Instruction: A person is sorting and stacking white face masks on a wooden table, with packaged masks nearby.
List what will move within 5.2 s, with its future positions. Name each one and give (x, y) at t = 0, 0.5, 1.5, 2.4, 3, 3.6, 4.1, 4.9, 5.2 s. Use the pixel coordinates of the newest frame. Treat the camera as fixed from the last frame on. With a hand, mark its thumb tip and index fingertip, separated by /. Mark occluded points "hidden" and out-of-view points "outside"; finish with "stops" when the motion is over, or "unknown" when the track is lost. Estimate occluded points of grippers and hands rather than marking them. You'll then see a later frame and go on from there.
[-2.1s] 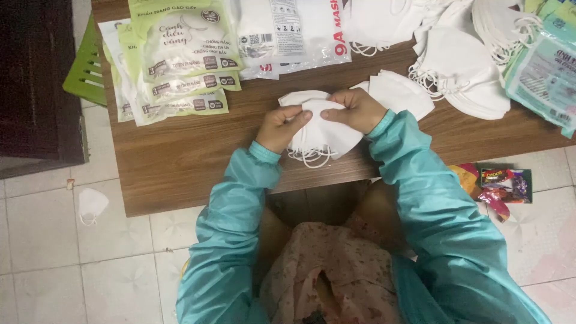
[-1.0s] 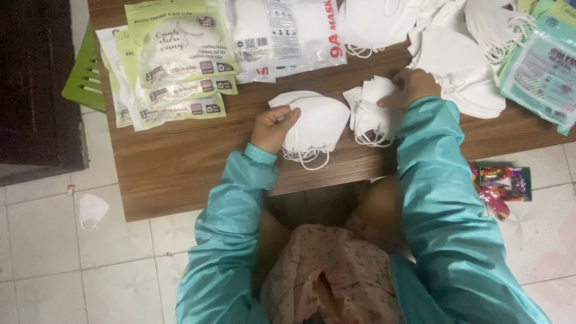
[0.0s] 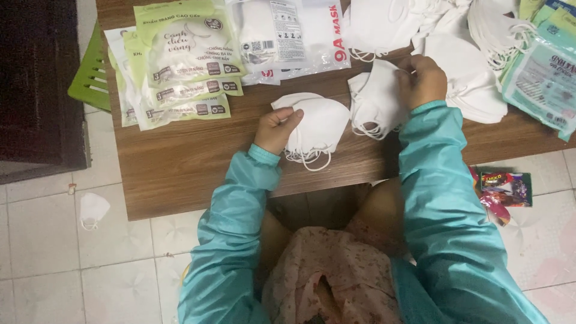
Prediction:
white face mask: (380, 93) (379, 96) (381, 83) (321, 119) (321, 123) hidden hidden hidden hidden
white face mask: hidden hidden hidden hidden hidden (388, 96) (387, 95) (406, 73) (420, 49)
right hand: (400, 72)/(402, 70) (384, 98)/(398, 78) (388, 79)/(390, 68) (324, 114)/(330, 110) (332, 102)/(335, 95) (386, 100)/(409, 74) (390, 98)/(407, 79) (424, 55)/(426, 51) (442, 42)/(443, 41)

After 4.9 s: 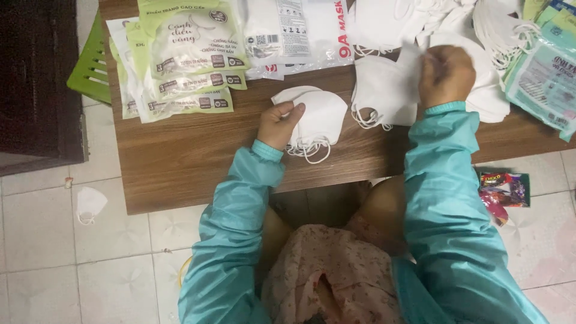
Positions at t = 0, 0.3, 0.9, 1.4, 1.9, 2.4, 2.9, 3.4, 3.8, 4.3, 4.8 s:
white face mask: (409, 72) (426, 48) (337, 124) (330, 126) (328, 125) hidden hidden hidden hidden hidden hidden
white face mask: hidden hidden (381, 77) (381, 77) (381, 77) (367, 82) (390, 92) (351, 105) (328, 116) stops
left hand: (303, 107)/(303, 108) (301, 104)/(303, 112) (303, 107)/(305, 111) (310, 109)/(313, 113) (307, 110)/(309, 110) (304, 110)/(308, 116) (303, 110)/(304, 121) (299, 106)/(300, 106) (303, 104)/(306, 106) (305, 107)/(308, 109) (307, 109)/(311, 114)
right hand: (428, 54)/(430, 51) (448, 41)/(449, 40) (338, 108)/(341, 100) (327, 110)/(328, 103) (334, 94)/(336, 88) (371, 93)/(385, 69) (403, 85)/(411, 82) (366, 97)/(367, 92) (344, 108)/(346, 106) stops

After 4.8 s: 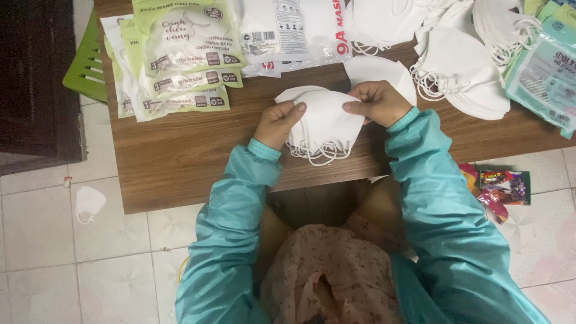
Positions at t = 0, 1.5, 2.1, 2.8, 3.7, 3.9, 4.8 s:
stack of white face masks: (317, 120) (317, 121) (313, 121) (303, 114) (314, 112) (314, 113) (306, 110)
white face mask: (373, 72) (367, 80) (368, 85) (330, 98) (316, 108) hidden hidden
white face mask: hidden hidden hidden (397, 88) (397, 88) (397, 88) (387, 94)
left hand: (306, 105)/(310, 111) (302, 108)/(305, 112) (300, 107)/(298, 103) (284, 99)/(288, 108) (289, 98)/(290, 90) (295, 100)/(279, 73) (299, 104)/(300, 96)
right hand: (343, 108)/(344, 104) (369, 86)/(394, 50) (386, 69)/(387, 65) (348, 82)/(351, 81) (319, 102)/(334, 75) (324, 103)/(330, 87) (396, 99)/(412, 81)

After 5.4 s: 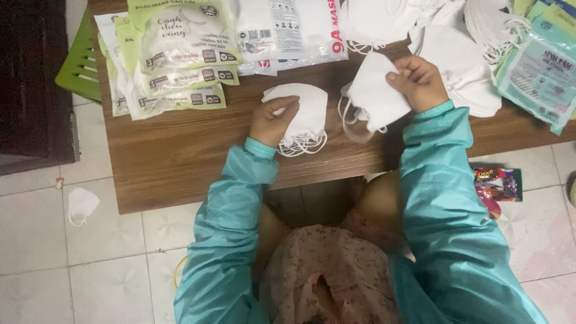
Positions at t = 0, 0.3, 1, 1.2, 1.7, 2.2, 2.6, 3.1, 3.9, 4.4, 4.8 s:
white face mask: (378, 92) (338, 119) (310, 106) hidden hidden hidden hidden hidden hidden hidden hidden
white face mask: hidden (376, 76) (369, 92) (369, 91) (368, 92) (370, 88) (379, 75) (335, 109) (321, 116) (308, 104) hidden
white face mask: hidden hidden hidden hidden hidden hidden (360, 89) (360, 89) (360, 89) (364, 90) (367, 73)
left hand: (298, 105)/(298, 99) (311, 107)/(308, 102) (288, 95)/(287, 95) (288, 96)/(289, 97) (287, 97)/(288, 97) (287, 97)/(287, 97) (288, 96)/(288, 95) (295, 99)/(298, 99) (299, 100)/(300, 101) (283, 95)/(284, 95) (286, 96)/(283, 92)
right hand: (387, 75)/(393, 70) (338, 106)/(338, 96) (379, 93)/(388, 78) (379, 93)/(388, 79) (380, 94)/(386, 82) (386, 88)/(392, 81) (389, 67)/(396, 66) (338, 98)/(340, 92) (327, 103)/(328, 96) (374, 93)/(387, 73) (382, 66)/(387, 64)

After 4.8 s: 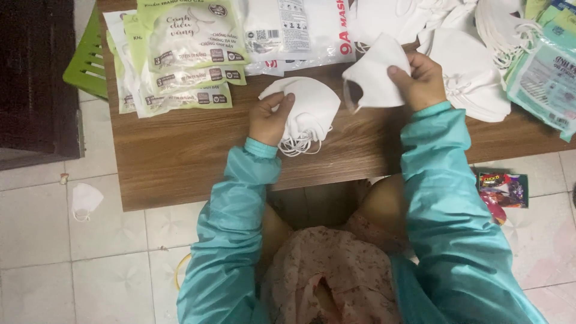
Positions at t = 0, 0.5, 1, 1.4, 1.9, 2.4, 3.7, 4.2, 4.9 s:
stack of white face masks: (306, 108) (304, 117) (308, 120) (307, 113) (305, 128) (330, 140) (400, 101) (410, 135) (410, 135)
white face mask: (378, 74) (333, 113) (325, 122) (319, 117) (308, 126) (290, 105) (367, 129) (352, 143) (339, 151)
white face mask: hidden hidden hidden hidden hidden hidden (382, 74) (376, 78) (334, 103)
left hand: (292, 96)/(289, 92) (303, 101)/(305, 102) (308, 103)/(309, 102) (306, 99)/(304, 98) (307, 102)/(301, 100) (243, 84)/(245, 87) (316, 86)/(319, 80) (309, 87)/(310, 99) (315, 89)/(320, 84)
right hand: (389, 67)/(395, 66) (334, 105)/(338, 102) (328, 113)/(330, 109) (328, 103)/(331, 100) (346, 79)/(346, 79) (313, 105)/(313, 98) (387, 82)/(397, 60) (392, 64)/(392, 59) (345, 90)/(344, 85)

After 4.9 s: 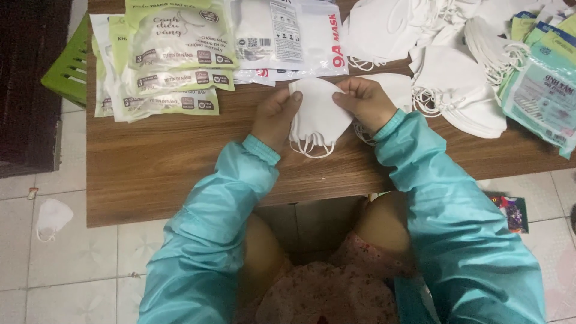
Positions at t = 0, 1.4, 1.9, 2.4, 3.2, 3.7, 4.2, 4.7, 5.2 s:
white face mask: (391, 88) (367, 91) (370, 88) (325, 114) (318, 115) hidden hidden hidden hidden
white face mask: hidden hidden hidden (396, 93) (367, 94) (367, 94) (375, 87) (336, 119) (333, 125)
left hand: (300, 93)/(305, 90) (301, 113)/(308, 103) (298, 104)/(301, 98) (312, 102)/(313, 101) (299, 100)/(303, 98) (300, 101)/(303, 99) (297, 99)/(303, 99) (307, 100)/(311, 103) (313, 103)/(318, 109)
right hand: (331, 96)/(330, 93) (363, 101)/(381, 65) (383, 65)/(386, 65) (335, 93)/(333, 87) (365, 105)/(381, 68) (374, 95)/(376, 78) (378, 71)/(386, 67) (334, 101)/(337, 96) (327, 106)/(329, 100)

